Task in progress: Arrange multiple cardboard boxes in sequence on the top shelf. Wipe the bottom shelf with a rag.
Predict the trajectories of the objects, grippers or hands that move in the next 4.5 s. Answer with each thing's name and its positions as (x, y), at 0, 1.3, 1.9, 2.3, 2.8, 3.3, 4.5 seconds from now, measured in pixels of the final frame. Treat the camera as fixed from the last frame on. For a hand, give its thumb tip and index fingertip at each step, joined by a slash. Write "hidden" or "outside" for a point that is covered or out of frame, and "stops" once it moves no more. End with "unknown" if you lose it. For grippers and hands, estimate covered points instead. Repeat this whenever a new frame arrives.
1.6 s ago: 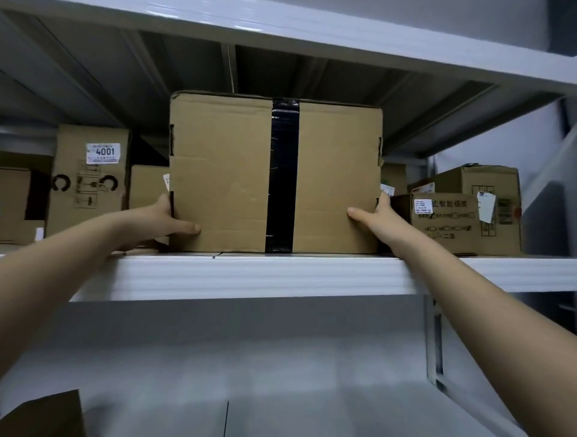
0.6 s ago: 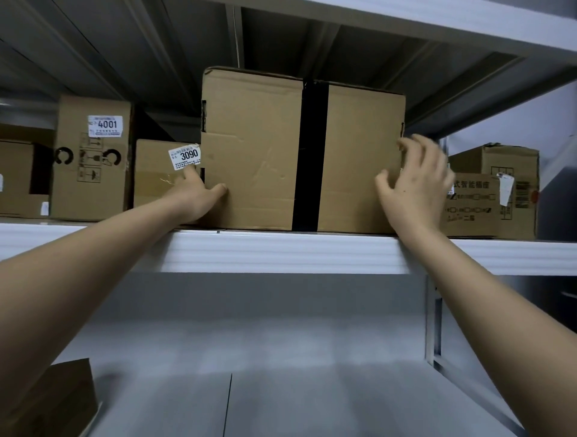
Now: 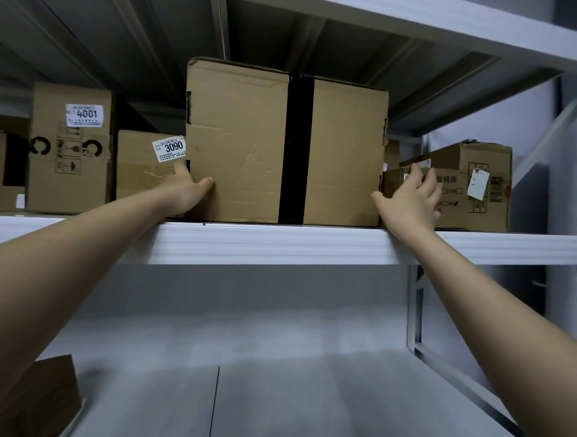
large cardboard box with black tape: (288, 147) (278, 204) (278, 204) (278, 204) (278, 204) hidden hidden
left hand: (211, 176)/(184, 166) (290, 218)/(289, 193) (272, 380)/(275, 369) (239, 431)/(237, 430) outside (80, 415)/(87, 415) outside
right hand: (378, 192)/(416, 165) (333, 225)/(329, 202) (304, 378)/(294, 370) (274, 434)/(268, 431) outside outside outside

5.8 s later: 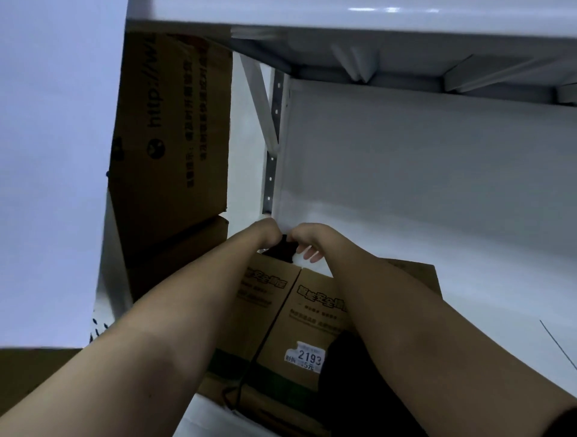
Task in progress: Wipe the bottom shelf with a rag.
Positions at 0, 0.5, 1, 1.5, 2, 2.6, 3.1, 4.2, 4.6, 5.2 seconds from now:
dark brown rag: (282, 250) (287, 244) (286, 243) (287, 250) (314, 215) (346, 216) (429, 229) (462, 321) (446, 322) (401, 317)
left hand: (270, 235)/(273, 235) (268, 241)/(269, 235) (262, 234)/(263, 230) (266, 235)/(265, 226) (305, 206)/(302, 213) (343, 211)/(344, 207) (468, 235)/(469, 226) (507, 340)/(525, 338) (517, 364)/(491, 339) (470, 349)/(448, 339)
right hand: (288, 240)/(294, 242) (279, 250)/(284, 250) (274, 254)/(280, 259) (284, 236)/(290, 238) (319, 202)/(310, 196) (356, 198)/(348, 200) (462, 215)/(446, 226) (494, 319)/(477, 297) (486, 323)/(467, 298) (443, 337)/(422, 313)

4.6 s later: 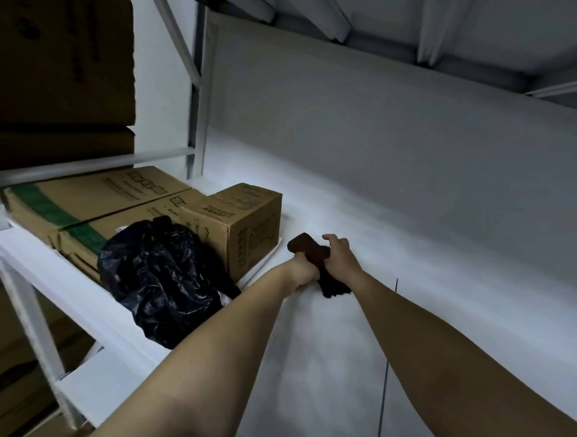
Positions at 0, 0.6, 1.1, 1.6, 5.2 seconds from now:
dark brown rag: (318, 264) (283, 254) (285, 248) (296, 244) (301, 240)
left hand: (315, 276)/(314, 262) (291, 266)/(286, 260) (303, 277)/(290, 260) (293, 282)/(294, 256) (295, 268)/(290, 258)
right hand: (327, 257)/(324, 237) (292, 263)/(284, 243) (286, 252)/(279, 239) (290, 233)/(288, 226) (311, 244)/(300, 232)

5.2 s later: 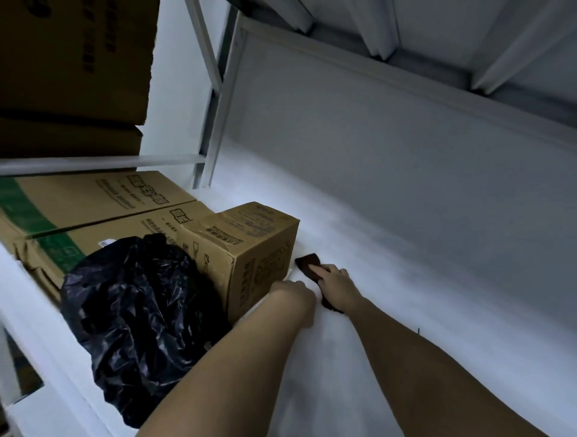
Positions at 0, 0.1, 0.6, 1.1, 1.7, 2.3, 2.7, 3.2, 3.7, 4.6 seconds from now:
dark brown rag: (312, 271) (333, 276) (320, 274) (348, 285) (407, 322) (369, 309) (446, 360) (380, 302) (449, 352) (401, 337)
left hand: (306, 311)/(300, 296) (307, 313)/(302, 295) (307, 316)/(305, 294) (307, 323)/(308, 300) (316, 336)/(319, 312) (315, 332)/(319, 309) (313, 338)/(322, 314) (323, 330)/(331, 306) (336, 337)/(340, 315) (316, 348)/(323, 324)
right hand: (323, 278)/(311, 262) (340, 287)/(334, 269) (332, 299)/(321, 266) (341, 295)/(345, 282) (402, 333)/(407, 324) (372, 325)/(369, 302) (437, 365)/(444, 365) (387, 322)/(380, 297) (434, 357)/(431, 354) (391, 346)/(398, 351)

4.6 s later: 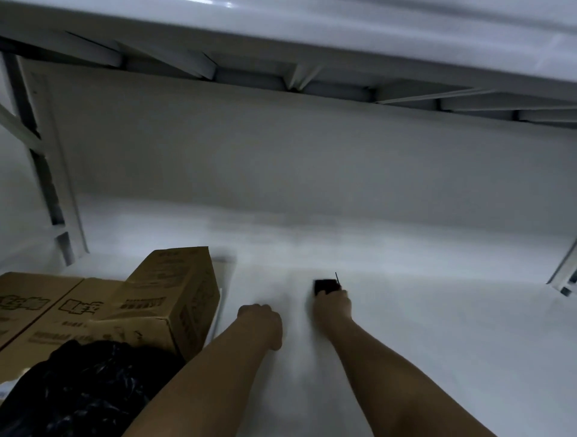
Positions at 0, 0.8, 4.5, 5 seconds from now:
dark brown rag: (326, 287) (308, 290) (297, 312) (274, 319)
left hand: (273, 337)/(270, 315) (257, 342)/(254, 319) (251, 372)/(244, 358) (262, 368)/(258, 347)
right hand: (323, 298)/(329, 298) (305, 304)/(312, 297) (309, 331)/(296, 304) (294, 334)/(274, 313)

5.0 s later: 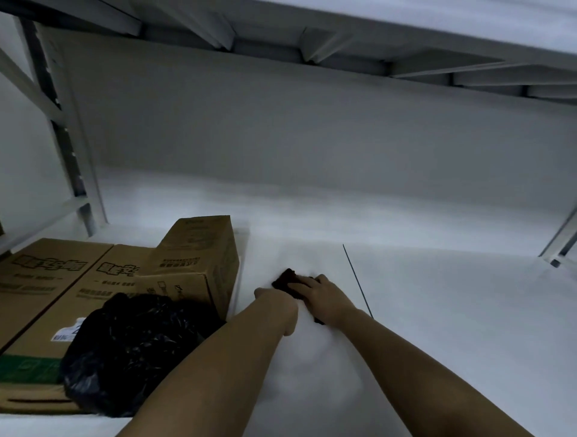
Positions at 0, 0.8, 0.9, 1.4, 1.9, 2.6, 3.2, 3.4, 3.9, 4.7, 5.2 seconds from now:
dark brown rag: (289, 283) (354, 282) (363, 282) (374, 283) (333, 285) (332, 287) (341, 302) (377, 303) (319, 315) (327, 309) (277, 318)
left hand: (283, 322)/(277, 306) (311, 320)/(308, 286) (322, 328)/(314, 290) (334, 360)/(326, 304) (333, 357)/(328, 296) (334, 355)/(318, 306) (349, 342)/(327, 294) (340, 345)/(319, 300) (315, 346)/(299, 307) (294, 363)/(272, 323) (287, 361)/(260, 321)
right hand: (308, 296)/(290, 278) (365, 296)/(356, 276) (372, 298)/(366, 280) (382, 299)/(376, 280) (350, 295)/(334, 277) (348, 303)/(336, 280) (351, 320)/(341, 294) (385, 322)/(380, 295) (334, 331)/(320, 306) (339, 330)/(333, 299) (300, 324)/(281, 307)

